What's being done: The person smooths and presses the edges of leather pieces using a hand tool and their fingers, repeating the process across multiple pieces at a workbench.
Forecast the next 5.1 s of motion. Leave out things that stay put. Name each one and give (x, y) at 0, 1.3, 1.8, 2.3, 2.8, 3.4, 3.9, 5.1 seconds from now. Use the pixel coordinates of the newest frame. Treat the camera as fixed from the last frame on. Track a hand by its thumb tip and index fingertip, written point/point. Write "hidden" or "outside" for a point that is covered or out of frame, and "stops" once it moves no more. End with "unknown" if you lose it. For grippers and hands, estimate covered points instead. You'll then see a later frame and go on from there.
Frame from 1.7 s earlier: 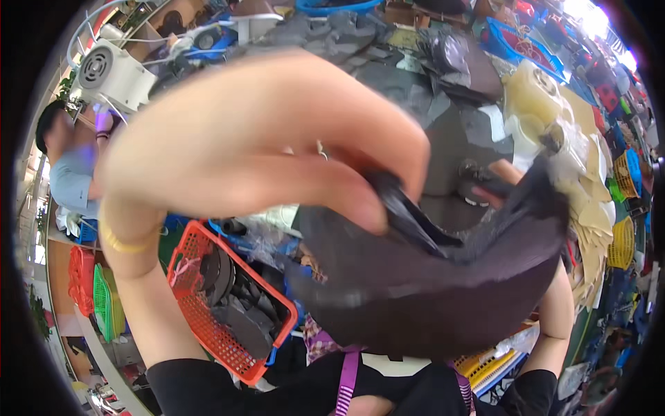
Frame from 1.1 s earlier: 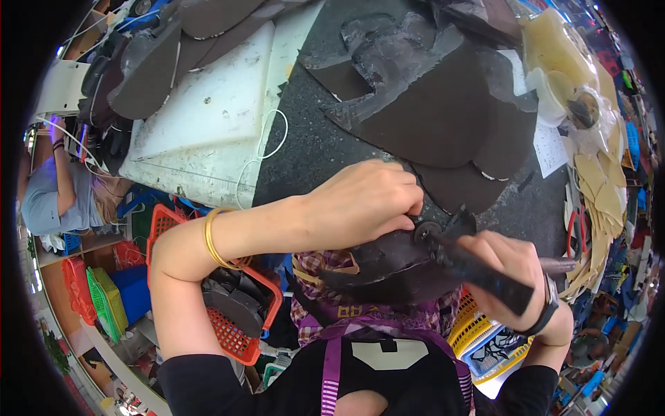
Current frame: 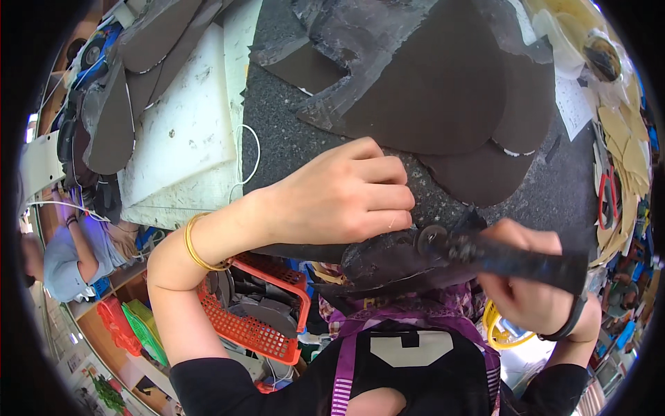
dark metal hammer with wooden handle: (499, 258) (491, 251) (492, 268) (490, 288) (511, 267) (471, 267) (473, 263) (462, 266)
brown rounded leather piece: (400, 265) (401, 262) (396, 268) (404, 267) (415, 268) (386, 262) (405, 272) (398, 275)
left hand: (386, 226)/(400, 219) (369, 248)/(381, 238) (366, 256)/(379, 237) (367, 253)/(379, 231) (386, 233)/(406, 221) (353, 228)/(368, 212) (367, 244)/(369, 229) (360, 256)/(365, 238)
right hand: (475, 282)/(483, 254) (462, 261)/(483, 239) (458, 271)/(476, 252) (469, 281)/(489, 262) (491, 272)/(503, 246) (440, 259)/(460, 240) (440, 253)/(462, 230) (428, 260)/(445, 232)

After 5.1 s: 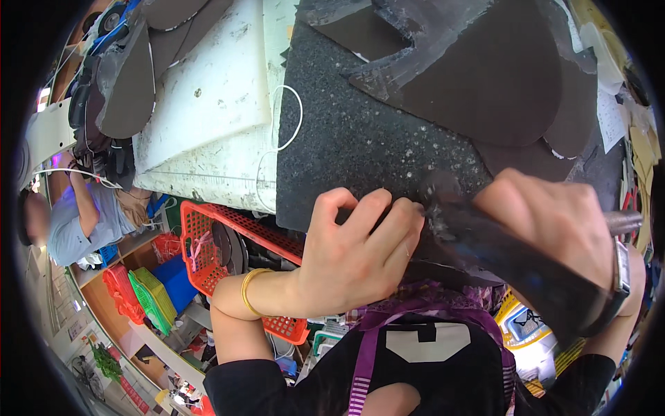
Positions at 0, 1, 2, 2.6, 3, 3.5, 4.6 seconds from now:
dark metal hammer with wooden handle: (509, 258) (623, 222) (612, 154) (499, 298) (529, 259) (526, 256) (502, 271)
brown rounded leather piece: (431, 262) (469, 227) (508, 85) stops
brown rounded leather piece: (171, 10) (171, 10) (464, 331) (419, 253) (423, 254) (437, 252) (417, 250)
left hand: (397, 239)/(405, 221) (452, 179)/(449, 155) (424, 289)/(443, 265) (439, 213)/(432, 201) (419, 218)/(432, 209) (409, 232)/(415, 223) (390, 252)/(406, 233)
right hand: (477, 249)/(496, 222) (601, 222)/(609, 213) (578, 170)/(581, 149) (493, 290)/(501, 280) (502, 262)/(514, 245) (504, 257)/(515, 238) (480, 260)/(489, 243)

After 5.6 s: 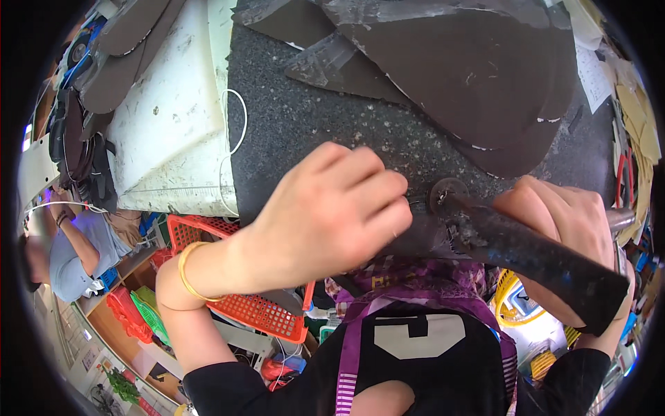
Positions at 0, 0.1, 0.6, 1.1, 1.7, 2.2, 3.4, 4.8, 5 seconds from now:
dark metal hammer with wooden handle: (530, 255) (509, 278) (474, 288) (544, 263) (529, 265) (517, 263) (479, 264) (559, 86) (597, 100)
brown rounded leather piece: (421, 237) (421, 240) (396, 234) (440, 247) (422, 248) (397, 239) (415, 240) (454, 76) (454, 76)
brown rounded leather piece: (130, 26) (130, 26) (130, 26) (130, 26) (130, 26) (130, 26) (130, 26) (137, 19) (447, 320)
left hand: (376, 227)/(395, 209) (375, 228)/(393, 209) (357, 241)/(370, 221) (394, 203)/(415, 182) (384, 221)/(408, 200) (381, 207)/(397, 183) (391, 273)/(418, 242) unknown
right hand: (495, 249)/(508, 227) (480, 256)/(500, 235) (453, 279)/(475, 249) (509, 249)/(525, 230) (497, 251)/(517, 232) (479, 243)/(502, 218) (477, 251)/(489, 217) (541, 96)/(551, 85) (567, 108)/(567, 93)

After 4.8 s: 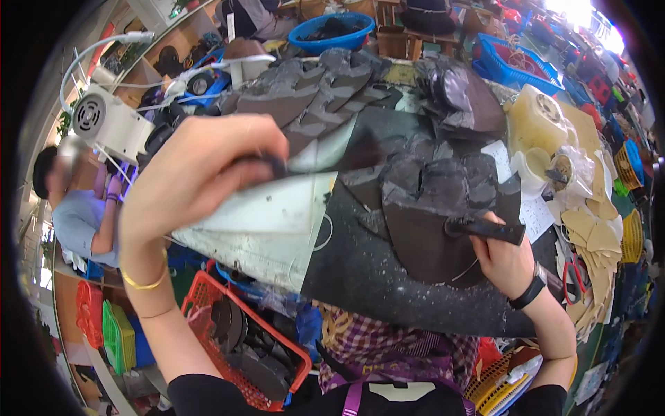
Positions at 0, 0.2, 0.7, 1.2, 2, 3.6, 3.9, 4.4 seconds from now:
dark metal hammer with wooden handle: (486, 229) (496, 229) (447, 336) (464, 308) (449, 322) (483, 325) (467, 323) (479, 324)
brown rounded leather piece: (317, 161) (419, 360) (394, 350) (399, 337) (385, 336) (430, 338) (402, 328) (428, 338)
left hand: (261, 174)/(268, 159) (376, 325)/(387, 305) (398, 304)/(403, 291) (387, 300)/(395, 294) (377, 303)/(390, 292) (396, 312)/(409, 305) (384, 309)/(398, 299) (396, 312)/(412, 300)
right hand: (476, 237)/(481, 229) (479, 238)/(479, 231) (437, 337)/(441, 321) (440, 320)/(447, 304) (430, 319)/(440, 307) (462, 324)/(473, 314) (444, 324)/(459, 312) (461, 328)/(472, 315)

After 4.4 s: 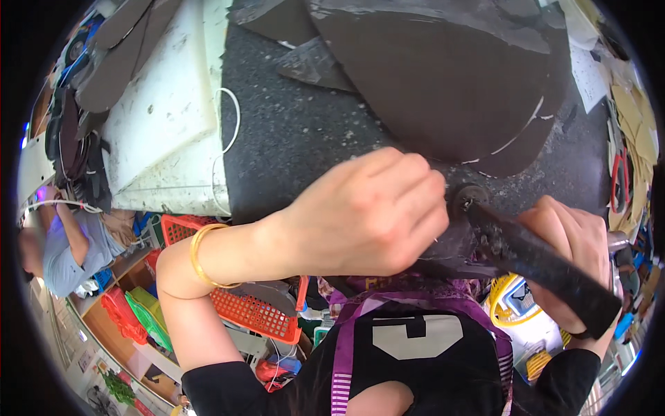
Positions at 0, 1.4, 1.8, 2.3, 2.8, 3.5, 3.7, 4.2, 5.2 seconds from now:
dark metal hammer with wooden handle: (535, 260) (526, 255) (536, 264) (537, 252) (513, 279) (566, 353) (561, 333) outside hidden
brown rounded leather piece: (449, 250) (426, 241) (413, 238) (436, 240) (425, 245) (438, 252) (421, 239) (433, 246) (442, 50)
stack of brown leather pieces: (442, 81) (442, 81) (442, 81) (442, 81) (442, 81) (442, 81) (442, 81) (442, 81) (446, 46)
left hand: (396, 221)/(420, 199) (386, 231)/(412, 207) (388, 233)/(397, 204) (391, 237)/(396, 232) (381, 242)/(390, 227) (394, 241)/(406, 223) (391, 216)/(401, 190) (381, 256)/(398, 241) outside
right hand: (507, 261)/(525, 240) (479, 249)/(503, 229) (483, 242)/(507, 225) (481, 237)/(498, 214) (468, 243)/(483, 222) (493, 254)/(505, 239) (497, 241)/(506, 229) (475, 254)/(491, 235) (524, 71)/(553, 25)

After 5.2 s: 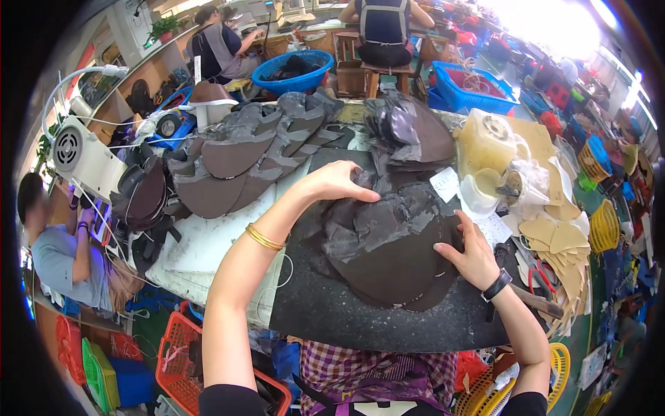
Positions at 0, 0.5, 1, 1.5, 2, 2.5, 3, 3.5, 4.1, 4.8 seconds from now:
dark metal hammer with wooden handle: (514, 286) (514, 286) (514, 286) (514, 286) (514, 286) (514, 286) (490, 276) (453, 325) (439, 361) (459, 339)
brown rounded leather piece: (393, 250) (358, 204) (361, 186) (361, 186) (361, 186) hidden hidden hidden hidden hidden
stack of brown leather pieces: (395, 248) (363, 205) (355, 214) stops
brown rounded leather piece: hidden (420, 283) (420, 283) (410, 272) (413, 272) (378, 184) (360, 182) stops
brown rounded leather piece: (237, 149) (237, 149) (237, 149) (237, 149) (237, 149) (236, 149) (221, 161) (403, 366) (393, 360) (394, 354)
whitish cone-shaped glue pot lid: (525, 183) (525, 183) (515, 185) (502, 149) (495, 165) stops
left hand: (375, 205)/(355, 172) (326, 200)/(319, 161) (355, 160)/(356, 144) (408, 247)/(416, 217) (381, 226)/(380, 214) (240, 132)/(243, 122) (212, 165)/(217, 150) (391, 343)/(398, 332) (399, 326)/(395, 320) (382, 329)/(387, 325)
right hand: (437, 251)/(460, 211) (434, 235)/(451, 187) (509, 205)/(516, 167) (477, 177)/(480, 177) (417, 240)/(420, 215) (395, 172)/(377, 125) (506, 291)/(492, 255) (467, 327)/(457, 303) (431, 363)/(423, 335) (437, 347)/(436, 332)

